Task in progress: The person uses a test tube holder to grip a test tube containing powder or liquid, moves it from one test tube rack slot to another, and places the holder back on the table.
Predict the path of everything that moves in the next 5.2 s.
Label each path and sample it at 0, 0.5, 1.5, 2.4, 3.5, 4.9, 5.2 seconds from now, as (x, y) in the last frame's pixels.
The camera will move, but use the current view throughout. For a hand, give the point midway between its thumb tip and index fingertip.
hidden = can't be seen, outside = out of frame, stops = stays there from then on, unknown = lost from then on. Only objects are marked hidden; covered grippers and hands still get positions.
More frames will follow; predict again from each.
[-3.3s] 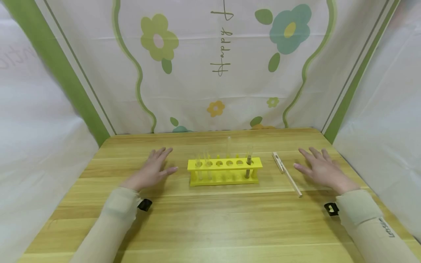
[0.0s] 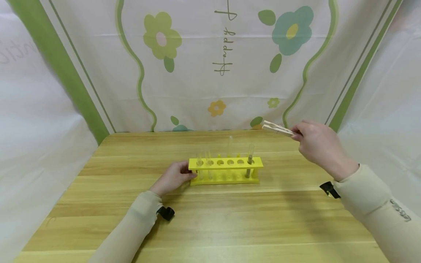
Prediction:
wooden test tube holder: (294, 134) (284, 140) (274, 148) (272, 155) (272, 156) (282, 127) (283, 121)
test tube with brown powder: (250, 162) (250, 162) (250, 162) (250, 162) (250, 162) (254, 135) (252, 129)
right hand: (295, 136) (284, 141) (276, 149) (274, 156) (274, 158) (282, 129) (281, 122)

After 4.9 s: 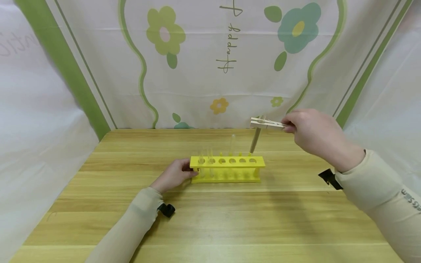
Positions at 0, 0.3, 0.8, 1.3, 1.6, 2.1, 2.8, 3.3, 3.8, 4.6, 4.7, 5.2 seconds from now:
wooden test tube holder: (287, 126) (288, 120) (284, 121) (279, 127) (276, 130) (273, 133) (271, 139) (269, 142) (269, 146) (267, 149) stops
test tube with brown powder: (257, 134) (256, 128) (254, 129) (251, 133) (249, 137) (247, 141) (246, 145) (245, 148) (244, 152) (244, 155) stops
right hand: (287, 128) (286, 121) (283, 121) (278, 128) (276, 132) (273, 136) (271, 140) (270, 145) (270, 147) (268, 151) stops

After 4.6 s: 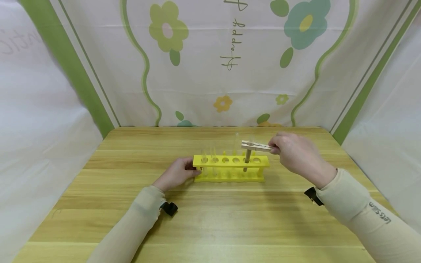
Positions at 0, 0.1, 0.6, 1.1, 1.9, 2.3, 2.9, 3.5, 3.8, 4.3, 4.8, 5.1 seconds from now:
wooden test tube holder: (272, 149) (272, 149) (271, 151) (271, 152) (269, 155) (270, 154) (272, 150) (274, 144) (277, 137) (286, 132) (290, 131) (292, 132)
right hand: (273, 151) (273, 151) (273, 154) (272, 155) (271, 157) (271, 157) (273, 152) (276, 147) (279, 141) (285, 134) (289, 136) (291, 138)

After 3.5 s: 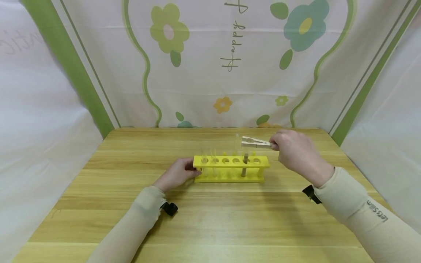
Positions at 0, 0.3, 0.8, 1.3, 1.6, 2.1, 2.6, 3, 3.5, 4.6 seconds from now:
wooden test tube holder: (273, 145) (276, 139) (286, 133) (289, 132) (291, 134) (291, 142) (286, 150) (283, 156) (278, 160) hidden
right hand: (275, 148) (278, 142) (284, 136) (288, 137) (290, 139) (289, 146) (286, 156) (283, 161) (279, 162) unknown

